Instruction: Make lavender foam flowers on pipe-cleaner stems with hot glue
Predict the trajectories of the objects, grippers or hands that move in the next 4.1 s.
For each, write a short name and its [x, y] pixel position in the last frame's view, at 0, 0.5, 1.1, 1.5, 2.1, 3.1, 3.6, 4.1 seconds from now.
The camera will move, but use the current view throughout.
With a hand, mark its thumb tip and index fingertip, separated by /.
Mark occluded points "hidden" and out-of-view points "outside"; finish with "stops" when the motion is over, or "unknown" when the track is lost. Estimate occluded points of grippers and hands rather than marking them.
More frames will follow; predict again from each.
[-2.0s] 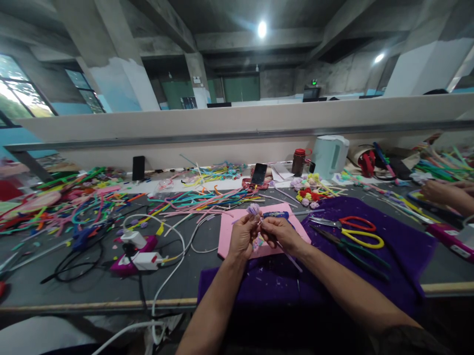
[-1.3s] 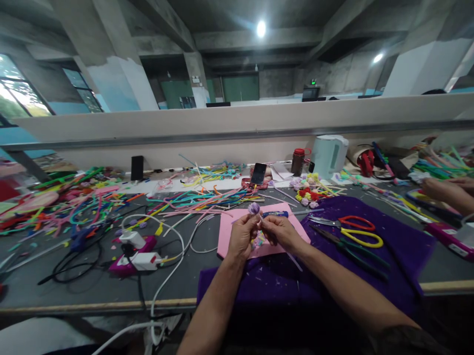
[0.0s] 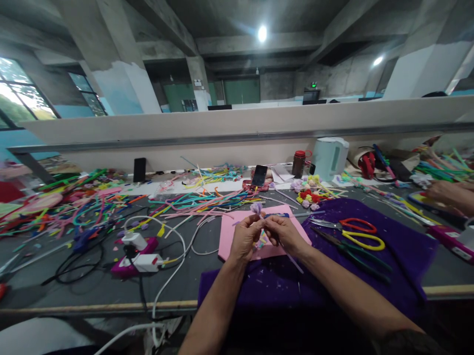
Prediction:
lavender flower on pipe-cleaner stem: [256, 210] [254, 211] [258, 209] [256, 214] [233, 205] [283, 254] [200, 282] [156, 316]
left hand: [265, 220]/[264, 216] [261, 218]/[261, 217] [264, 220]/[264, 213] [263, 220]/[260, 221] [240, 211]/[238, 211] [286, 263]/[285, 263] [215, 306]/[217, 294] [214, 349]/[207, 338]
right hand: [266, 221]/[267, 230] [264, 223]/[264, 231] [265, 221]/[267, 229] [264, 224]/[265, 233] [264, 230]/[261, 238] [363, 252]/[355, 241] [359, 247]/[354, 245] [358, 246]/[354, 244]

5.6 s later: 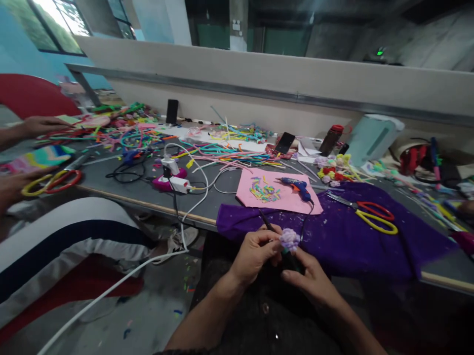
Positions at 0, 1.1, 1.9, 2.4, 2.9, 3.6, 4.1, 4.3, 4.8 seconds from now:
lavender flower on pipe-cleaner stem: [289, 241] [264, 226] [249, 234] stops
green-handled long-nose pliers: [286, 252] [297, 243] [302, 265] [301, 262] stops
left hand: [286, 245]/[286, 251] [258, 233]/[260, 228] [244, 234]/[245, 239] stops
right hand: [286, 274]/[282, 264] [298, 269]/[292, 259] [308, 291]/[307, 287] [310, 289]/[310, 283] [309, 288]/[307, 281] [308, 286]/[307, 280] [305, 285]/[304, 279] [306, 284]/[303, 279] [311, 290]/[306, 289]

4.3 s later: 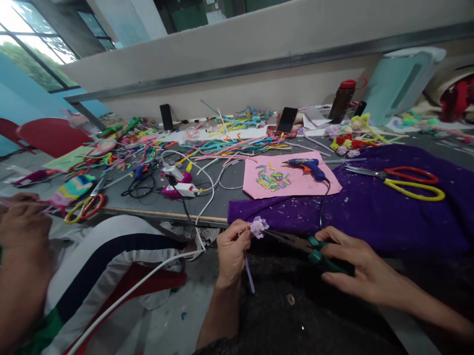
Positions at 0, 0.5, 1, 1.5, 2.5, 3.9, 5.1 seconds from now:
lavender flower on pipe-cleaner stem: [258, 228] [258, 230] [254, 226] [254, 224] [257, 225] [243, 219] [249, 214]
green-handled long-nose pliers: [314, 249] [316, 254] [319, 251] [309, 251] [310, 249] [310, 255] [307, 258]
left hand: [251, 230]/[253, 229] [251, 231]/[253, 233] [248, 227]/[249, 228] [249, 229]/[247, 225] [251, 230]/[251, 227] [242, 222]/[245, 221] [244, 215]/[251, 215]
right hand: [328, 275]/[324, 269] [334, 283]/[329, 281] [336, 282]/[340, 278] [326, 280]/[326, 276] [324, 277]/[323, 274] [327, 288]/[333, 283] [321, 287]/[327, 285]

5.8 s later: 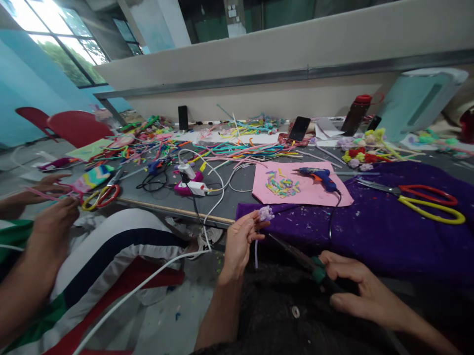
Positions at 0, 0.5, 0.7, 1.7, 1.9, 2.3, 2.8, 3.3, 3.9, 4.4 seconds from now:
lavender flower on pipe-cleaner stem: [265, 215] [260, 222] [262, 222] [266, 225] [267, 226] [269, 226] [270, 225] [270, 226] [259, 225] [259, 227]
left hand: [255, 221]/[258, 213] [257, 225]/[261, 221] [258, 226]/[258, 224] [261, 234]/[260, 229] [262, 233]/[261, 231] [263, 234]/[263, 232] [263, 234]/[263, 231] [264, 234]/[263, 231] [260, 232]/[261, 230] [260, 234]/[260, 233]
right hand: [332, 302]/[336, 301] [334, 301]/[341, 299] [333, 303]/[339, 300] [328, 291]/[334, 290] [327, 291]/[333, 291] [327, 290]/[334, 291] [326, 287]/[332, 292] [329, 281]/[334, 290] [324, 296]/[332, 295] [321, 298]/[328, 297]

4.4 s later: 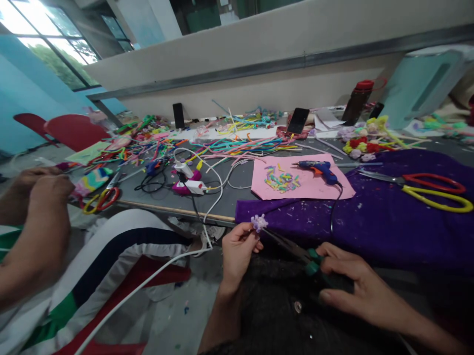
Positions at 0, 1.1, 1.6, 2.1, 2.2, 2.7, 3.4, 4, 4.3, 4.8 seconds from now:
lavender flower on pipe-cleaner stem: [258, 224] [263, 225] [263, 227] [257, 224] [257, 222] [260, 224] [267, 226] [268, 229] [266, 226] [263, 224]
green-handled long-nose pliers: [311, 261] [309, 259] [313, 263] [319, 262] [323, 262] [318, 260] [318, 259] [321, 260] [324, 256] [321, 259]
left hand: [259, 231]/[259, 230] [261, 232]/[262, 231] [261, 232]/[264, 232] [259, 230]/[258, 230] [258, 230]/[258, 230] [256, 230]/[262, 233] [261, 233]/[268, 237] [262, 234]/[269, 234] [263, 234]/[267, 234] [262, 232]/[265, 235]
right hand: [322, 294]/[329, 293] [321, 287]/[324, 289] [327, 285]/[333, 294] [342, 304]/[344, 294] [348, 310]/[346, 295] [336, 298]/[340, 290] [335, 295]/[339, 289] [341, 293]/[345, 294] [347, 296]/[353, 288] [339, 294]/[344, 288]

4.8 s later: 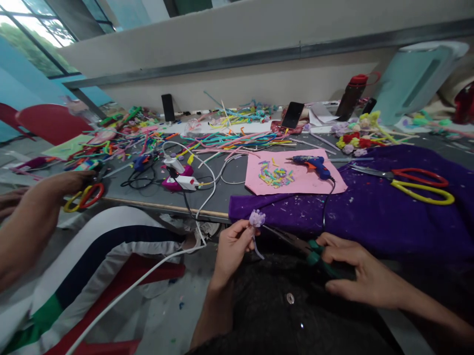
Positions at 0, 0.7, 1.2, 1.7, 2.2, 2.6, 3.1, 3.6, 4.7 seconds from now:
right hand: [329, 286]/[334, 280] [329, 285]/[333, 278] [328, 283]/[333, 281] [338, 277]/[339, 281] [346, 291]/[347, 285] [337, 300]/[340, 285] [324, 293]/[331, 282] [322, 288]/[331, 279] [324, 288]/[334, 281]

